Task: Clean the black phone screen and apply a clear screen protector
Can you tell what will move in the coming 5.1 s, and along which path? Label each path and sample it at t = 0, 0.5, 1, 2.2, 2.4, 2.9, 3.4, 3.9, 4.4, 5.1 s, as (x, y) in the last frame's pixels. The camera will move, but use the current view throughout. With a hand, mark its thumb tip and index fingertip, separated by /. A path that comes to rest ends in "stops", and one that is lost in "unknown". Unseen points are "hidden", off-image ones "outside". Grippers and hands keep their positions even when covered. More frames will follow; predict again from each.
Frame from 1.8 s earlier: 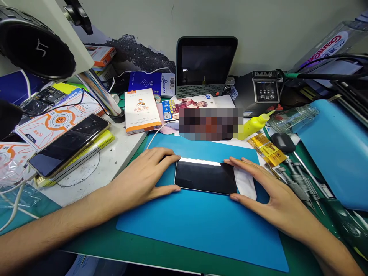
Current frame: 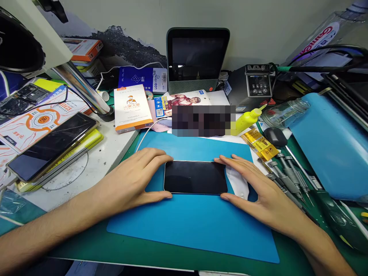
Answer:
left hand: (171, 193)/(172, 161) (163, 190)/(165, 172) (164, 193)/(164, 174) (168, 192)/(165, 174) (168, 194)/(165, 175) (168, 192)/(166, 175) (169, 192)/(165, 174) (170, 194)/(172, 156) (170, 194)/(169, 162) (169, 188)/(169, 161)
right hand: (224, 191)/(221, 157) (224, 190)/(220, 156) (225, 190)/(221, 157) (224, 192)/(218, 157) (224, 192)/(218, 158) (223, 193)/(218, 159) (224, 193)/(219, 160) (224, 192)/(221, 155) (235, 171)/(220, 151) (222, 147)/(214, 154)

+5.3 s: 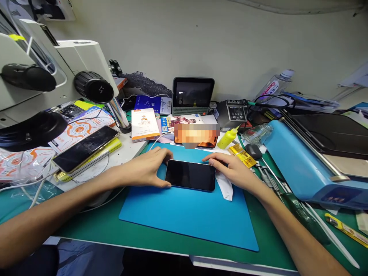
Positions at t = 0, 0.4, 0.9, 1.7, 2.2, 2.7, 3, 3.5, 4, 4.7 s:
right hand: (209, 159)/(204, 162) (210, 162)/(204, 164) (210, 164)/(203, 165) (213, 172)/(205, 179) (209, 173)/(199, 177) (198, 176)/(185, 173) (210, 172)/(200, 175) (201, 173)/(189, 172) (204, 164)/(198, 160) (194, 160)/(196, 163)

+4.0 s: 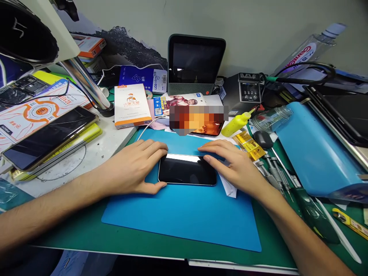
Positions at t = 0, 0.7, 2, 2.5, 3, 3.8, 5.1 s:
right hand: (207, 156)/(198, 152) (194, 150)/(197, 154) (188, 176)/(186, 153) (196, 179)/(191, 151) (178, 174)/(181, 147) (181, 188)/(166, 182) (191, 180)/(189, 149)

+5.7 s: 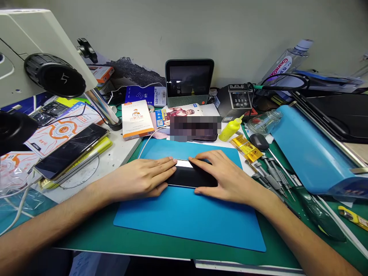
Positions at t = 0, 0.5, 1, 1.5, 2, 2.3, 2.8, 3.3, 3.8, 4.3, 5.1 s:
right hand: (195, 192)/(189, 161) (196, 188)/(188, 160) (196, 188)/(187, 161) (196, 188)/(188, 161) (196, 187)/(187, 161) (196, 188)/(188, 160) (196, 188)/(188, 161) (196, 187)/(189, 161) (196, 187)/(189, 160) (196, 188)/(189, 160) (199, 183)/(192, 155)

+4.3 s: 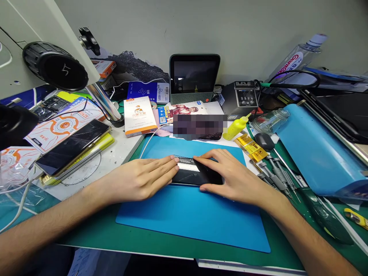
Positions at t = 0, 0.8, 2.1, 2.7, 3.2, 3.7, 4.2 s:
clear glass screen protector: (194, 171) (195, 167) (176, 159) (150, 170) (152, 167) (156, 166) hidden
left hand: (164, 178)/(180, 171) (167, 176)/(187, 165) (160, 168)/(178, 154) (133, 161)/(148, 148) (150, 169)/(146, 143) (178, 189)/(180, 154) (178, 192)/(181, 157)
right hand: (200, 188)/(194, 159) (204, 183)/(197, 154) (257, 152)/(234, 122) (251, 152)/(230, 125) (239, 144)/(224, 137) (236, 174)/(230, 166) (235, 190)/(233, 186)

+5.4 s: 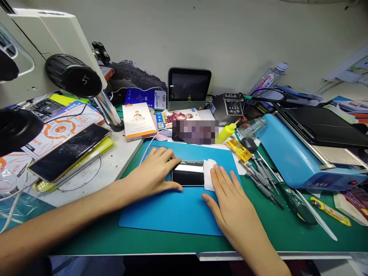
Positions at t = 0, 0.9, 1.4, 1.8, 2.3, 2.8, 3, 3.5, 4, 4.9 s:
white cleaning wipe: (210, 174) (217, 185) (238, 174) (215, 171) (213, 169) (206, 164) (208, 171) (205, 175) (198, 174) (190, 175)
left hand: (183, 190)/(182, 162) (181, 196)/(184, 163) (183, 194)/(184, 162) (182, 193)/(184, 164) (183, 193)/(183, 163) (183, 193)/(184, 163) (183, 193)/(183, 163) (183, 193)/(183, 162) (183, 193)/(182, 163) (164, 149)/(171, 155)
right hand: (202, 196)/(209, 167) (228, 193)/(226, 190) (236, 190)/(234, 176) (206, 198)/(208, 173) (200, 201)/(205, 173) (192, 194)/(196, 168) (191, 206)/(197, 175) (186, 211)/(191, 179) (180, 214)/(184, 181) (170, 217)/(175, 183)

